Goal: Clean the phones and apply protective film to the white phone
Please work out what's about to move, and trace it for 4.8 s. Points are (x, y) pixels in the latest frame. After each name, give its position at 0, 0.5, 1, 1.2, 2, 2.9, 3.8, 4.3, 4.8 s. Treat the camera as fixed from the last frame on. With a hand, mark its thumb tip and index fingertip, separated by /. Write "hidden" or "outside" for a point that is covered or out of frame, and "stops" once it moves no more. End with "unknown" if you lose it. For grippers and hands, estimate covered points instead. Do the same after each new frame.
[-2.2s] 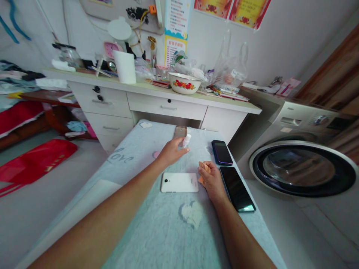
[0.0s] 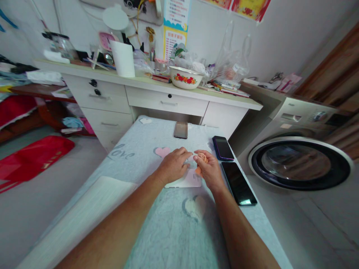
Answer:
small clear spray bottle: (190, 158) (190, 160) (188, 160) (186, 156) (178, 146) (177, 148) (181, 154) (184, 157) (184, 157)
small orange cloth: (200, 166) (198, 168) (201, 165) (207, 160) (205, 160) (195, 167) (197, 164) stops
left hand: (187, 165)/(193, 158) (192, 166)/(192, 162) (189, 164)/(189, 161) (187, 160)/(189, 154) (182, 149)/(181, 139) (180, 154)/(182, 139) (179, 160)/(188, 145) (179, 161)/(191, 149) (179, 161)/(190, 153)
right hand: (196, 157)/(195, 155) (197, 156)/(195, 160) (200, 154)/(198, 159) (204, 154)/(203, 158) (202, 161)/(205, 158) (195, 156)/(196, 156) (197, 155)/(196, 153) stops

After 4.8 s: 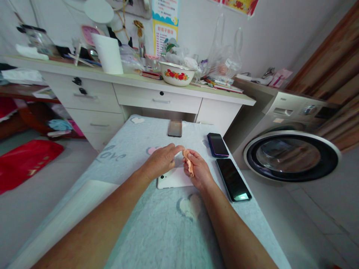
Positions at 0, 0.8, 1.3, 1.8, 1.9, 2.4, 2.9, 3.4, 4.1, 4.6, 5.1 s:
small clear spray bottle: (178, 155) (177, 155) (178, 155) (177, 155) (176, 154) (166, 146) (169, 145) (170, 146) (173, 146) stops
small orange cloth: (188, 161) (188, 163) (188, 163) (189, 163) (191, 161) (204, 155) (200, 158) (195, 166) (183, 146) (181, 144) (179, 144)
clear spray bottle cap: hidden hidden hidden hidden hidden hidden hidden (187, 158) (176, 139) hidden hidden
left hand: (172, 160)/(184, 151) (171, 159)/(183, 150) (171, 158)/(183, 149) (171, 157)/(182, 147) (172, 156)/(181, 144) (175, 152)/(166, 136) (174, 152)/(170, 135) (175, 153)/(170, 135) (176, 154)/(174, 139) (178, 154)/(175, 144) (176, 154)/(174, 144)
right hand: (188, 153)/(187, 152) (187, 153)/(186, 152) (187, 154)/(187, 153) (189, 153)/(188, 152) (191, 152)/(190, 151) (200, 156)/(203, 158) (198, 159)/(197, 159) (190, 155)/(191, 154) (179, 137)/(180, 135) (177, 141)/(175, 139) (175, 143)/(172, 139)

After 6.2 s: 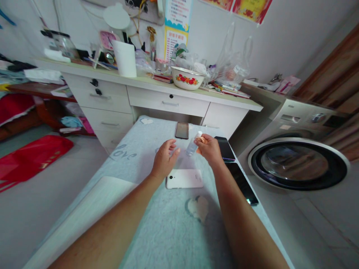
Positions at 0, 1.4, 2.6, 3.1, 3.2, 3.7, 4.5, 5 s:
small clear spray bottle: (194, 145) (199, 134) stops
small orange cloth: (200, 144) (205, 161) (196, 177) (194, 177) (191, 177) (181, 178) hidden hidden
clear spray bottle cap: (199, 134) (203, 125) stops
left hand: (178, 151)/(176, 143) (170, 153)/(172, 148) (167, 171)/(174, 163) (174, 192)/(173, 171) (175, 191)/(173, 172) (175, 191)/(172, 172) (172, 191)/(172, 172) (172, 191)/(172, 172)
right hand: (195, 141)/(195, 142) (204, 153)/(206, 152) (193, 176)/(191, 179) (193, 175)/(191, 177) (191, 176)/(189, 177) (183, 180)/(180, 182) (184, 176)/(180, 177) (176, 181)/(172, 185)

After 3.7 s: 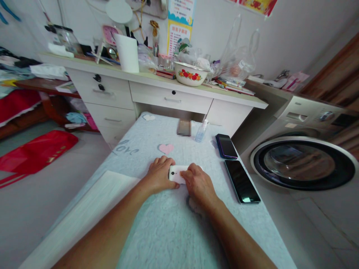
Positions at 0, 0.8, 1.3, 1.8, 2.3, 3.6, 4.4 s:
right hand: (185, 176)/(182, 178) (186, 172)/(182, 173) (177, 177)/(174, 180) (179, 172)/(174, 173) (179, 181)/(175, 184) (176, 177)/(172, 182) (174, 175)/(170, 179)

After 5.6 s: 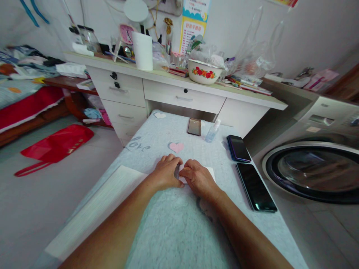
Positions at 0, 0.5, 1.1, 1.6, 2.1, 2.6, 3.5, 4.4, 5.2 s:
right hand: (183, 176)/(179, 179) (188, 169)/(183, 171) (184, 176)/(181, 180) (187, 178)/(183, 182) (186, 171)/(182, 173) (185, 171)/(180, 173) (187, 168)/(182, 170) (191, 181)/(184, 185) (186, 178)/(181, 178)

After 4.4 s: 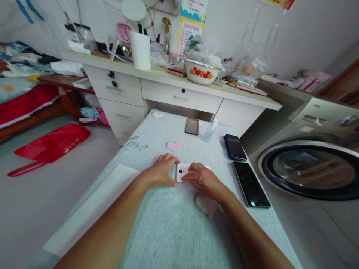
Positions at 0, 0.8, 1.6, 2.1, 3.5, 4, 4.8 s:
right hand: (188, 179)/(181, 183) (183, 176)/(178, 177) (182, 173)/(179, 173) (201, 168)/(196, 168) (197, 164)/(194, 167) (184, 168)/(180, 168) (183, 170)/(179, 170)

